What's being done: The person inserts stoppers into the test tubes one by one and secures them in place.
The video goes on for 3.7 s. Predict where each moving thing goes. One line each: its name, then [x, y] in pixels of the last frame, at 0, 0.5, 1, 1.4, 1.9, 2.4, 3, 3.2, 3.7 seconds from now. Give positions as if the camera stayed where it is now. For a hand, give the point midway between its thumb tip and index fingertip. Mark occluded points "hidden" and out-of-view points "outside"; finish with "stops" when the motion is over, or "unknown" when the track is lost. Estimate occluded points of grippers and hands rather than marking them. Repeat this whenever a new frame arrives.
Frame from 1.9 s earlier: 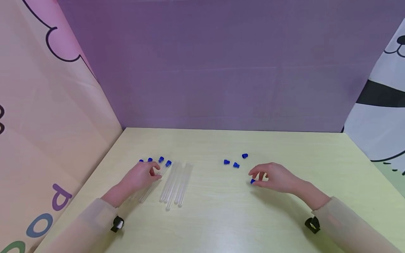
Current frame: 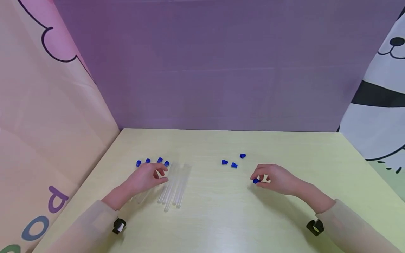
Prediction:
clear test tube: [166, 183] [166, 183] [164, 181] [166, 175] [174, 171] [186, 171] [197, 172] [201, 173] [208, 173]
blue stopper: [256, 181] [261, 184] [264, 185] [268, 183] [266, 181] [262, 174] [252, 171] [249, 171] [242, 168]
left hand: [163, 176] [165, 175] [166, 174] [166, 172] [173, 170] [183, 172] [192, 175] [196, 175] [204, 176]
right hand: [247, 182] [251, 186] [255, 187] [259, 184] [259, 181] [254, 176] [246, 174] [242, 173] [236, 169]

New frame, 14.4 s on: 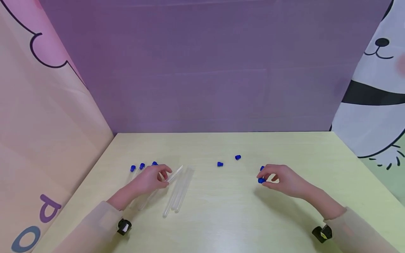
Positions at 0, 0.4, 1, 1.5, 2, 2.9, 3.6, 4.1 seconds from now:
clear test tube: [169, 181] [169, 178] [179, 176] [187, 179] [191, 182] [198, 180] [203, 177] [205, 177]
blue stopper: [261, 181] [264, 178] [257, 175] [250, 172] [242, 169] [232, 170] [227, 171] [226, 171]
left hand: [166, 177] [166, 175] [174, 179] [183, 182] [187, 183] [194, 182] [197, 180] [199, 180]
right hand: [253, 181] [255, 178] [248, 176] [243, 173] [235, 171] [226, 171] [222, 173] [220, 173]

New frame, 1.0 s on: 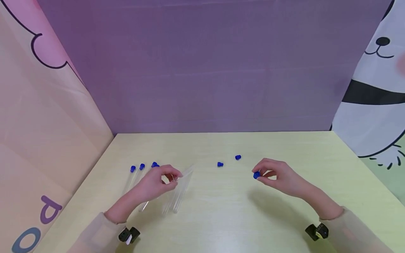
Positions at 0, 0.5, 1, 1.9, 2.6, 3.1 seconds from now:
clear test tube: [179, 176] [187, 179] [191, 182] [198, 179] [203, 177] [205, 177]
blue stopper: [257, 175] [250, 172] [242, 168] [232, 170] [227, 171] [226, 171]
left hand: [174, 179] [183, 182] [187, 183] [194, 182] [197, 180] [199, 180]
right hand: [248, 176] [243, 173] [235, 170] [226, 171] [222, 172] [220, 173]

